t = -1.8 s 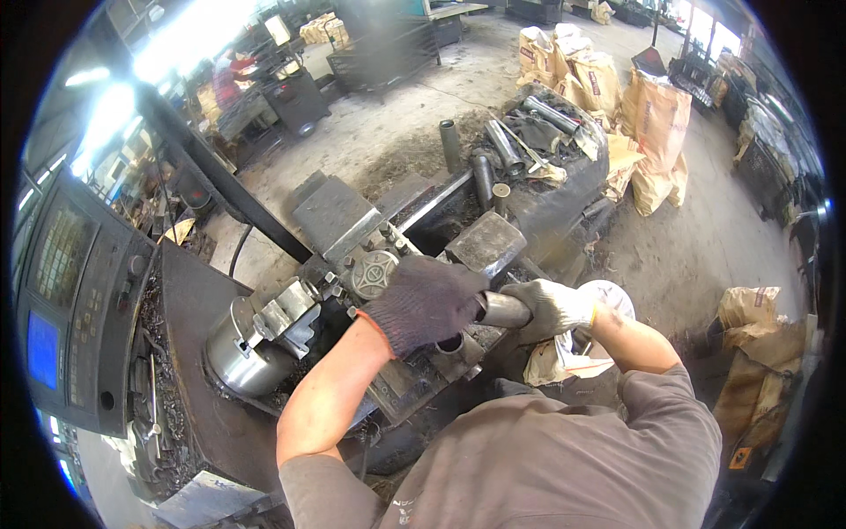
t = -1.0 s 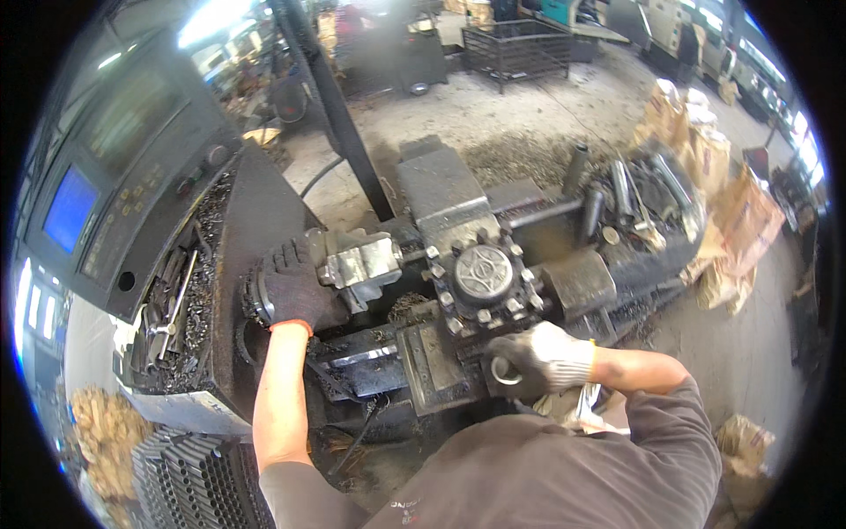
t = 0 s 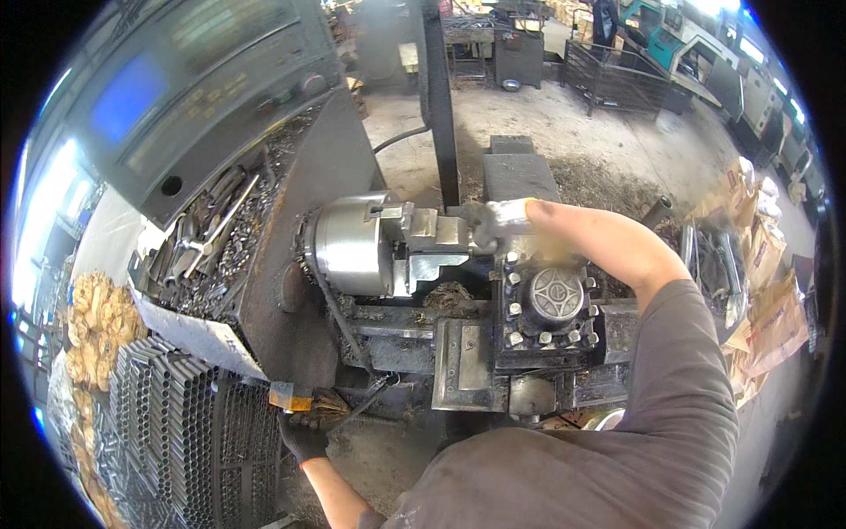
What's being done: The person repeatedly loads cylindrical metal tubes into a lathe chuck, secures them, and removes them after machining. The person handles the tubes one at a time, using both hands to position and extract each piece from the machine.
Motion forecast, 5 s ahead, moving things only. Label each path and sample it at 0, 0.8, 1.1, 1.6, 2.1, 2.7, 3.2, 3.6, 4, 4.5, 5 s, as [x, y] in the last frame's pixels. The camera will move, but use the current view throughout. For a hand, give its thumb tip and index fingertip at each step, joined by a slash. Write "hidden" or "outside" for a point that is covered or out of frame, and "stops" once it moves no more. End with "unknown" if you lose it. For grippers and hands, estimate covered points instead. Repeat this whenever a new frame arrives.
left hand: [280, 412]/[295, 413] [293, 348]/[257, 329] [294, 142]/[259, 110] [426, 394]/[415, 386] outside outside outside outside outside outside outside
right hand: [483, 249]/[476, 241] [654, 297]/[665, 272] [657, 378]/[662, 373] [589, 420]/[590, 419] [477, 415]/[479, 413] [379, 464]/[381, 462] [353, 522]/[359, 520] outside unknown

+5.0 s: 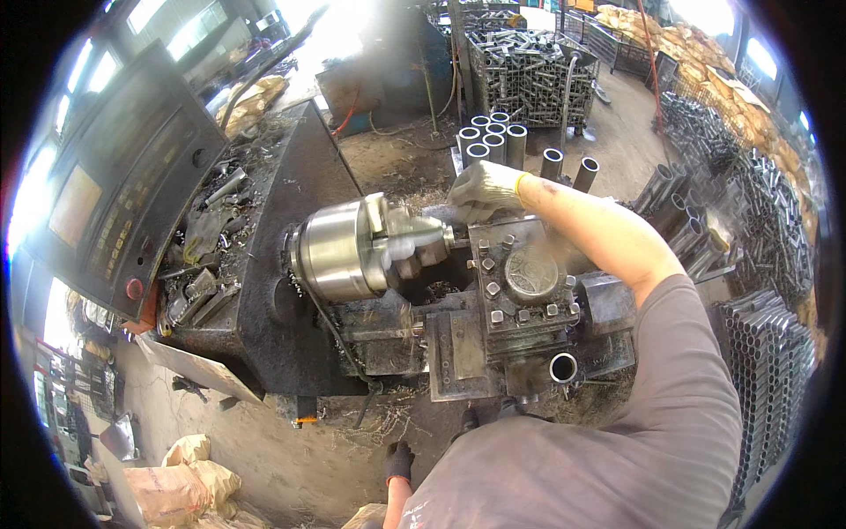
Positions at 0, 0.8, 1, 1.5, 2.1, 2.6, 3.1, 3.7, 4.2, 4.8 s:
steel tube: [448, 234] [462, 238] [465, 239] [472, 241] [619, 309] hidden hidden hidden [575, 190] [620, 373]
steel tube: [550, 372] [550, 372] [550, 372] [550, 372] [550, 372] [539, 386] [473, 235] [447, 238] [459, 236] hidden
left hand: [416, 448]/[414, 444] [462, 244]/[459, 210] [456, 243]/[450, 215] [455, 249]/[447, 221] [352, 266]/[330, 214] [361, 234]/[354, 185] [315, 415]/[329, 411] [286, 429]/[300, 432] [195, 312]/[170, 298] [369, 391]/[360, 379]
right hand: [452, 203]/[452, 205] [467, 244]/[464, 246] [456, 251]/[453, 254] [497, 243]/[491, 248] [614, 321]/[605, 303] [560, 382]/[560, 354] [511, 238]/[511, 225] [473, 239]/[447, 220] [572, 207]/[577, 190] [607, 375]/[604, 383]

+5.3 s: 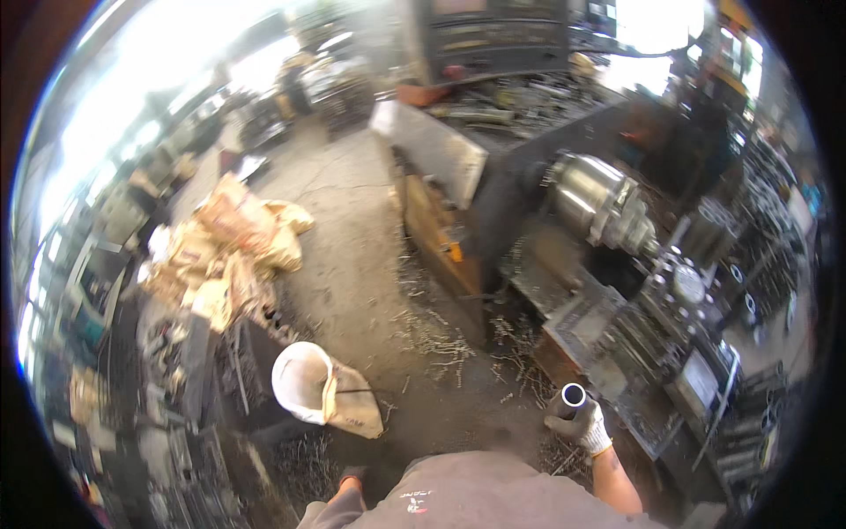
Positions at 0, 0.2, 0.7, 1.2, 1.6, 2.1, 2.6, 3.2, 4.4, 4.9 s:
steel tube: [568, 402] [464, 410] [258, 506] [203, 501] [201, 504] [201, 504] [201, 504] [201, 504] [202, 504] [149, 514]
left hand: [373, 466]/[369, 462] [384, 475]/[379, 474] outside outside outside outside outside outside outside outside
right hand: [545, 424]/[554, 407] [469, 432]/[469, 402] [291, 506]/[275, 493] [231, 505]/[215, 497] [169, 475]/[164, 476] [157, 472]/[157, 470] outside [192, 500]/[193, 504] [211, 507]/[200, 503] [149, 491]/[144, 493]

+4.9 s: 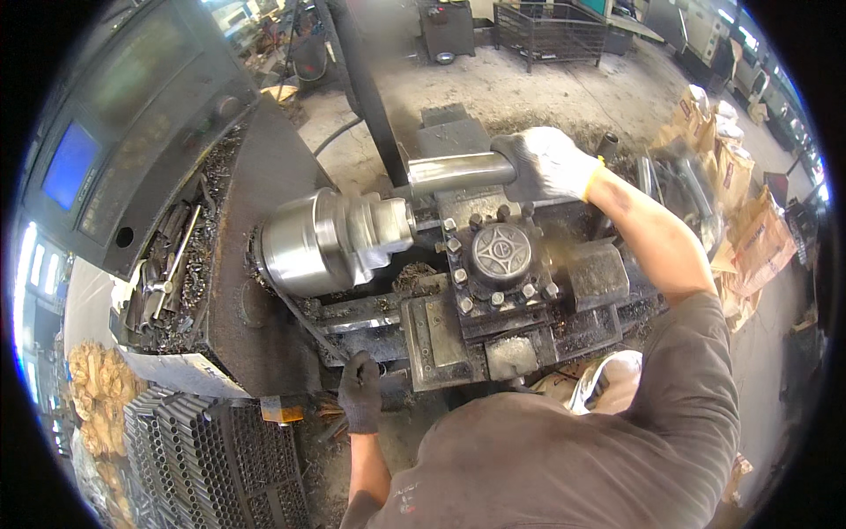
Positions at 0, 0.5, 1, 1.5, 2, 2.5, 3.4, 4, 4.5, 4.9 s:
steel tube: [461, 172] [453, 209] [436, 217] [411, 221] [413, 220] [413, 220] hidden hidden hidden hidden
left hand: [371, 365]/[367, 359] [363, 406]/[361, 402] [284, 433]/[294, 425] [284, 422]/[292, 421] [263, 391]/[240, 383] [230, 163]/[190, 141] outside outside outside outside
right hand: [516, 183]/[506, 162] [494, 218]/[495, 202] [480, 222]/[479, 211] [420, 235]/[392, 188] [653, 239]/[659, 224] [577, 398]/[579, 401] [426, 410]/[432, 409] [356, 482]/[357, 483] [400, 521]/[399, 518] [381, 520]/[378, 515]

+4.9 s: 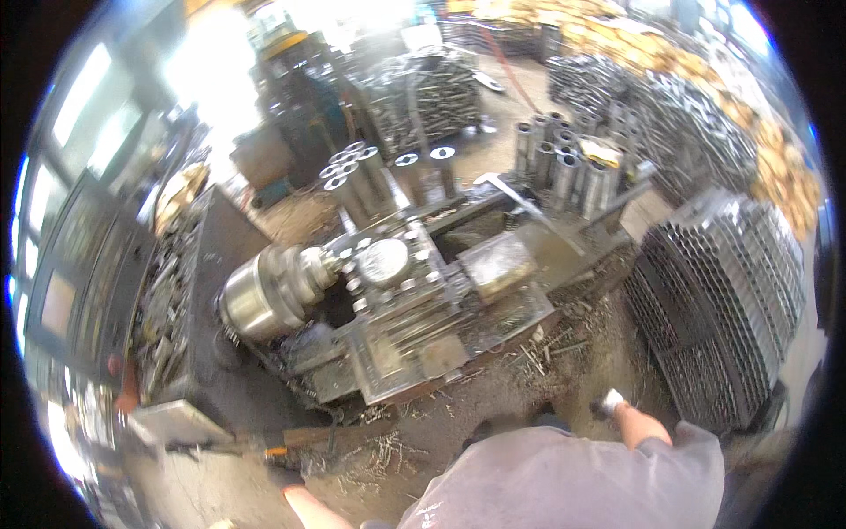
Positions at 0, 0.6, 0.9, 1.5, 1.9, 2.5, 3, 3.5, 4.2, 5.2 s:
steel tube: hidden hidden hidden [693, 298] [483, 408] [368, 353] [360, 351] [363, 347] [363, 347] [305, 262]
steel tube: hidden hidden hidden [682, 308] [520, 395] [437, 340] stops
left hand: [275, 451]/[268, 453] [525, 364]/[518, 361] [554, 373]/[545, 369] [610, 353]/[603, 329] [487, 417]/[468, 401] [397, 359]/[385, 347] [384, 382]/[348, 351] [341, 400]/[314, 381] [338, 259]/[328, 242] [283, 279]/[277, 270]
right hand: [591, 410]/[593, 410] [741, 269]/[758, 270] [739, 266]/[749, 268] [695, 327]/[687, 316] [531, 400]/[515, 388] [441, 348]/[413, 327] [357, 269]/[355, 271] [354, 202]/[349, 193] [377, 256]/[375, 264] [340, 260]/[330, 243]

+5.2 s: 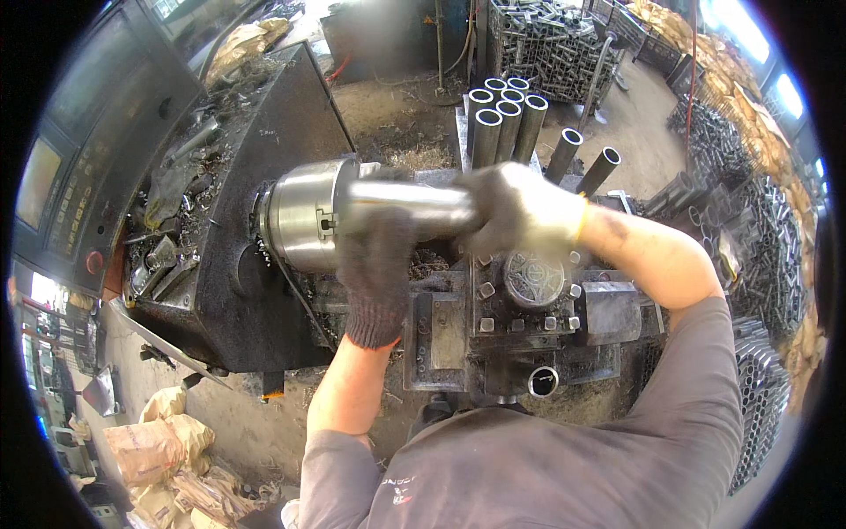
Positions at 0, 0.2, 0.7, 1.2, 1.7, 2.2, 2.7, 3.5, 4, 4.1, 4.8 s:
steel tube: hidden hidden hidden hidden [674, 208] [508, 461] [410, 507] outside stops
steel tube: [412, 206] [478, 199] [443, 208] [457, 202] hidden hidden hidden hidden hidden hidden hidden
left hand: [387, 236]/[371, 205] [369, 310]/[365, 295] [259, 407]/[277, 407] [255, 398]/[258, 402] [139, 211]/[109, 194] [480, 463]/[469, 420] outside outside outside outside [518, 502]/[525, 498]
right hand: [475, 239]/[464, 202] [517, 215]/[521, 194] [437, 212]/[424, 194] [554, 212]/[550, 199] [673, 215]/[679, 193] [490, 491]/[479, 479] [418, 516]/[397, 498] outside unknown

